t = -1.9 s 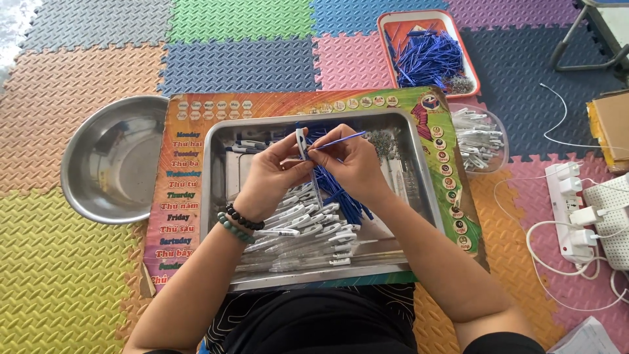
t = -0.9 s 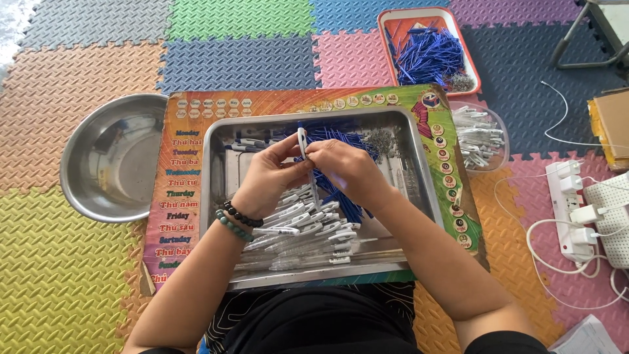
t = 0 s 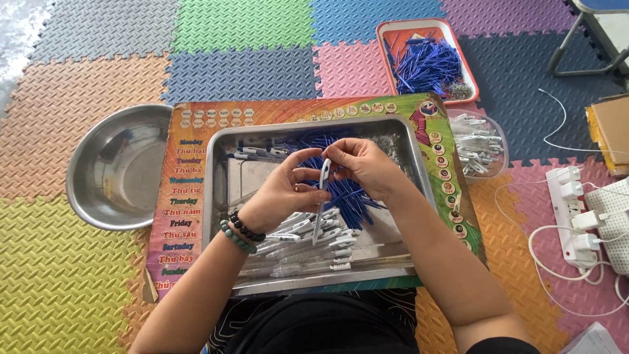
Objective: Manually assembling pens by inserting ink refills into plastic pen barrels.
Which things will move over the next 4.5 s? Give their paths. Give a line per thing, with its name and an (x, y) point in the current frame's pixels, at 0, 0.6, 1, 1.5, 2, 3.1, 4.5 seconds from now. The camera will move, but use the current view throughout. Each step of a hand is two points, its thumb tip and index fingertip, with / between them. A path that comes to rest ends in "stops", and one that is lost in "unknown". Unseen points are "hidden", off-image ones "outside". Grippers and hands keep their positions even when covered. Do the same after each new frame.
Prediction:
white and clear pen barrel: (320, 199) (314, 201) (305, 188) (301, 189) (304, 228) hidden hidden
blue ink refill: hidden hidden hidden (315, 157) (331, 146) (380, 120) (348, 140)
left hand: (327, 196)/(316, 148) (319, 197)/(319, 158) (307, 167)/(316, 159) (301, 166)/(311, 159) (306, 192)/(316, 189) (246, 167)/(243, 164) (305, 157)/(312, 139)
right hand: (326, 148)/(327, 157) (336, 142)/(333, 146) (328, 145)/(313, 149) (323, 153)/(318, 153) (335, 146)/(329, 142) (378, 129)/(382, 133) (324, 155)/(329, 148)

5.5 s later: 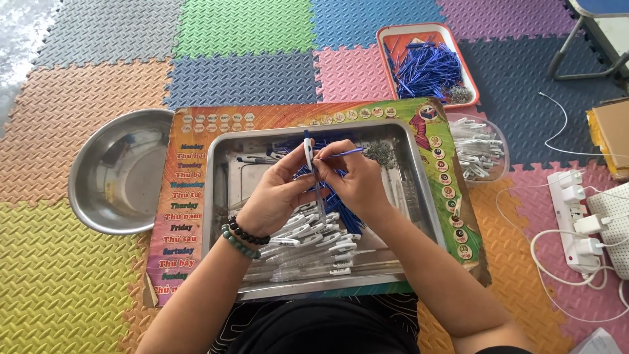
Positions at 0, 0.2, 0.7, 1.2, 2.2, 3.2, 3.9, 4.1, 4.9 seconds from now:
white and clear pen barrel: (314, 174) (314, 178) (315, 196) (321, 215) (294, 187) hidden hidden hidden hidden
white and clear pen barrel: hidden hidden hidden hidden hidden hidden (274, 159) (302, 176) (311, 178)
blue ink refill: (341, 154) (340, 156) (340, 154) (340, 153) (327, 163) hidden (363, 130) (355, 138) (344, 157)
left hand: (313, 181)/(310, 141) (312, 180)/(309, 141) (316, 188)/(323, 161) (323, 205)/(334, 178) (300, 171)/(317, 164) (237, 162)/(242, 157) (262, 133)/(264, 124) (288, 144)/(299, 138) (303, 156)/(309, 142)
right hand: (316, 166)/(322, 159) (316, 165)/(320, 158) (332, 146)/(329, 159) (349, 133)/(337, 134) (335, 150)/(331, 136) (393, 123)/(409, 79) (348, 138)/(350, 134) (329, 154)/(333, 148) (317, 169)/(321, 165)

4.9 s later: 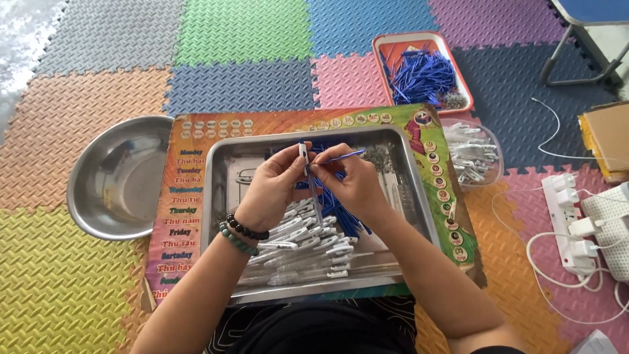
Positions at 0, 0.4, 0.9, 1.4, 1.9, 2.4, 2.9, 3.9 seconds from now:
white and clear pen barrel: (310, 179) (310, 181) (319, 208) (319, 214) (315, 207) (325, 171) (282, 179) (282, 204)
blue ink refill: (341, 157) (338, 158) (336, 160) (334, 163) (333, 160) (332, 158) (332, 156) (401, 120)
left hand: (301, 157)/(307, 144) (303, 157)/(306, 146) (316, 177)/(320, 170) (322, 185)/(329, 178) (310, 175)/(317, 167) (315, 165)/(321, 168) (298, 163)/(310, 157) (260, 190)/(262, 188)
right hand: (315, 170)/(319, 165) (314, 166)/(317, 156) (321, 159)/(322, 168) (343, 139)/(332, 142) (324, 164)/(323, 159) (326, 156)/(313, 164) (350, 138)/(334, 140) (396, 114)/(391, 116)

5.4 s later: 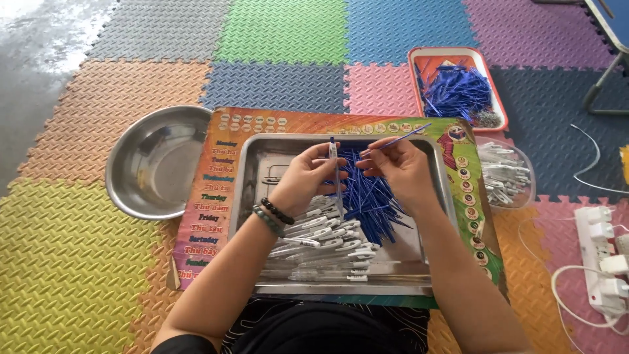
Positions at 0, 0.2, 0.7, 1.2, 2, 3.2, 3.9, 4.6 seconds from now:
white and clear pen barrel: (337, 179) (337, 178) (339, 176) (341, 178) (349, 200) (348, 204) (324, 183) (340, 162)
blue ink refill: (398, 140) (390, 142) (375, 155) (372, 158) hidden hidden (355, 160) (407, 129)
left hand: (335, 158)/(336, 144) (339, 176)/(336, 143) (341, 175)/(336, 144) (345, 176)/(336, 146) (352, 198)/(354, 169) (349, 191)/(355, 162) (331, 166)/(343, 163) (318, 182)/(321, 175)
right hand: (372, 150)/(372, 148) (363, 152)/(365, 148) (344, 166)/(351, 161) (343, 166)/(349, 162) (363, 150)/(361, 160) (367, 147)/(353, 154) (373, 148)/(361, 145) (402, 127)/(389, 132)

